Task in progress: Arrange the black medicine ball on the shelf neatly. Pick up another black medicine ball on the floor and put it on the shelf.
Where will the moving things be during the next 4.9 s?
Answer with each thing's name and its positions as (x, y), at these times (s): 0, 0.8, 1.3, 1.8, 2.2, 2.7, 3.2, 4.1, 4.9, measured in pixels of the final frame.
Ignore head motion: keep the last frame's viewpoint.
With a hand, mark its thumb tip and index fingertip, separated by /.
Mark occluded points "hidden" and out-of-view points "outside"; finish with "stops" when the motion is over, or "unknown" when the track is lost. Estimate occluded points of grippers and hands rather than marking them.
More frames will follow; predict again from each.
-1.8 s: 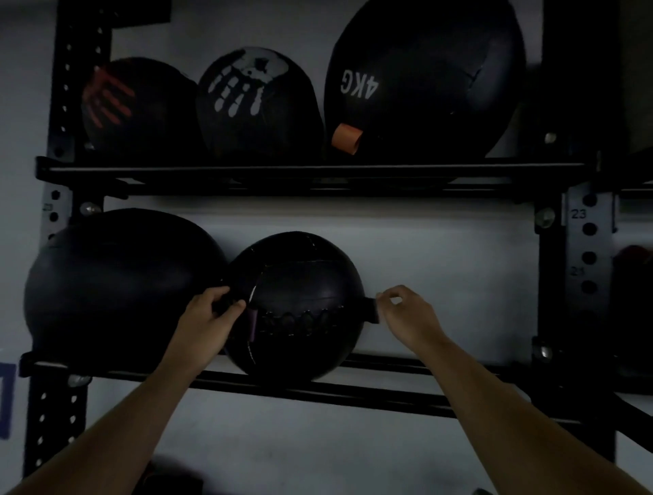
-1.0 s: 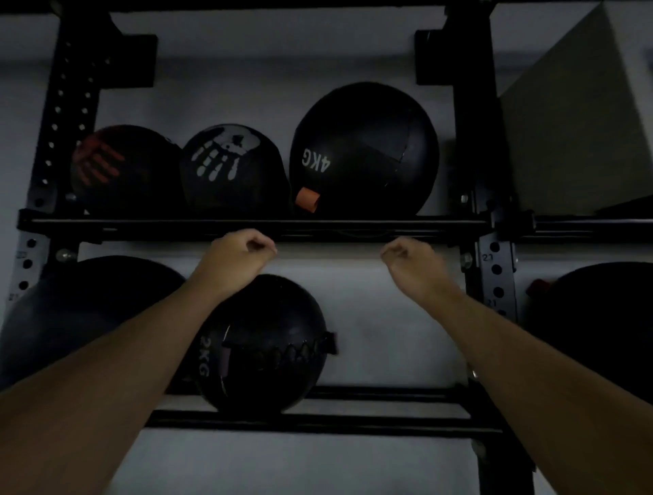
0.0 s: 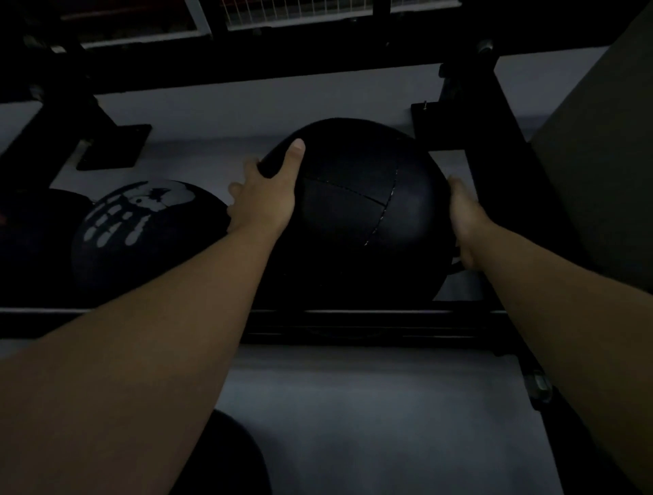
black 4KG medicine ball with orange tag: (352, 214) (365, 185) (362, 146) (438, 344) outside outside outside hidden hidden
left hand: (297, 137)/(256, 156) (256, 74)/(240, 138) (106, 17)/(225, 124) (23, 255)/(205, 301) (184, 471)/(270, 449) (331, 463)/(321, 429) (315, 465)/(309, 434) unknown
right hand: (448, 172)/(429, 201) (500, 120)/(476, 160) outside/(568, 51) unknown

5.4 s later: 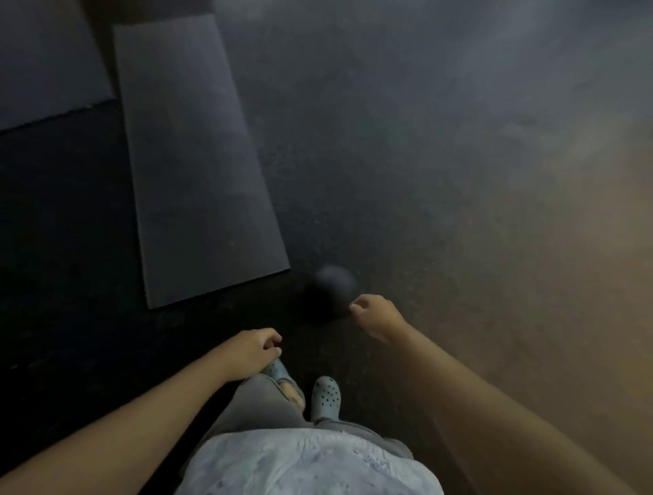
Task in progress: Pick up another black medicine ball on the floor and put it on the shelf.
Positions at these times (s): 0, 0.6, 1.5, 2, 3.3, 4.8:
small black ribbed medicine ball: (332, 290) (332, 290) (332, 292) (321, 254) hidden hidden
left hand: (282, 345)/(283, 335) (298, 297)/(295, 299) (307, 280)/(310, 293) (287, 240)/(298, 244) unknown
right hand: (355, 306)/(350, 311) (380, 269)/(376, 274) (347, 273)/(342, 282) (337, 225)/(330, 236) unknown

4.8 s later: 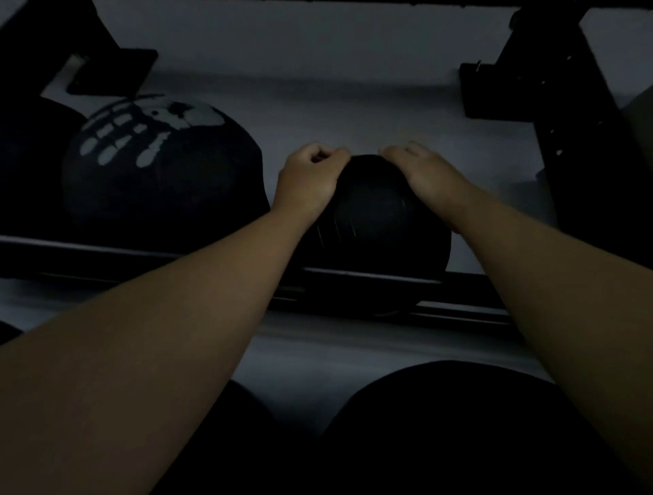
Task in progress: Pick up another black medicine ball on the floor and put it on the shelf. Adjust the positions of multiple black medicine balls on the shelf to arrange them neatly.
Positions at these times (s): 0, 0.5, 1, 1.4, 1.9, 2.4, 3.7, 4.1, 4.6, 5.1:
black 4KG medicine ball with orange tag: (459, 439) (459, 439) (459, 439) (459, 439) outside outside outside outside outside outside
left hand: (346, 154)/(347, 166) (349, 148)/(346, 156) (388, 270)/(365, 250) outside outside outside outside/(441, 469) outside/(440, 433) outside/(408, 440) (37, 408)/(9, 379)
right hand: (378, 150)/(376, 170) (391, 150)/(394, 158) (527, 229)/(496, 240) outside outside (573, 417)/(543, 374) (630, 494)/(577, 402) outside outside (343, 460)/(356, 430)

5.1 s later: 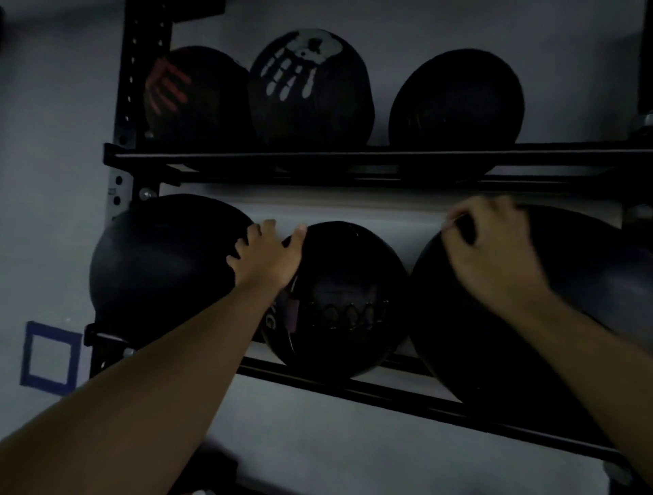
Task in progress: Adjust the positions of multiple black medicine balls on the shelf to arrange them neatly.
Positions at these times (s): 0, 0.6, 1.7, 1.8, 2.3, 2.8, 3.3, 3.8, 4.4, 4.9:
large plain black medicine ball: (173, 270) (173, 270) (173, 270) (173, 270) (173, 270) (173, 270) (173, 270) (206, 276) (225, 284) (219, 281)
left hand: (303, 225)/(273, 220) (293, 235)/(290, 245) (306, 228)/(291, 228) (315, 251)/(307, 224) (315, 238)/(306, 227) (325, 246)/(315, 225) (322, 224)/(308, 223) (220, 212)/(226, 202) (127, 206)/(143, 198) (136, 206)/(148, 198)
right hand: (447, 226)/(451, 221) (319, 241)/(336, 223) (324, 225)/(331, 211) (330, 219)/(351, 205) (343, 246)/(351, 228) (340, 265)/(355, 242) (347, 234)/(350, 222) (261, 213)/(266, 209) (146, 211)/(172, 195) (147, 214)/(172, 196)

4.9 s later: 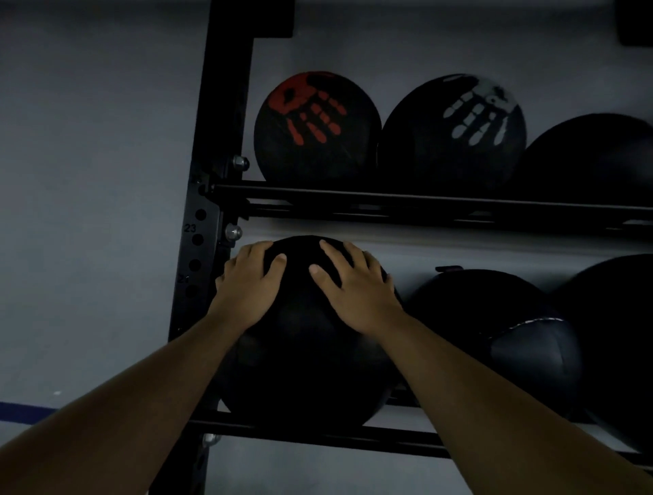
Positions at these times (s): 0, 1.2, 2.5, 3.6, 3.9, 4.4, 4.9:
small black ribbed medicine ball: (592, 165) (594, 172) (572, 169) (613, 163) stops
large plain black medicine ball: (309, 333) hidden (382, 306) stops
left hand: (284, 254)/(279, 242) (640, 143)/(617, 129) (621, 130)/(597, 118) (482, 97)/(464, 77) (456, 107)/(432, 93) (467, 110)/(443, 90) (473, 110)/(447, 87)
right hand: (317, 266)/(324, 241) outside (617, 107)/(587, 117) (530, 95)/(516, 88) (472, 103)/(465, 80) (489, 109)/(481, 82) (486, 112)/(482, 84)

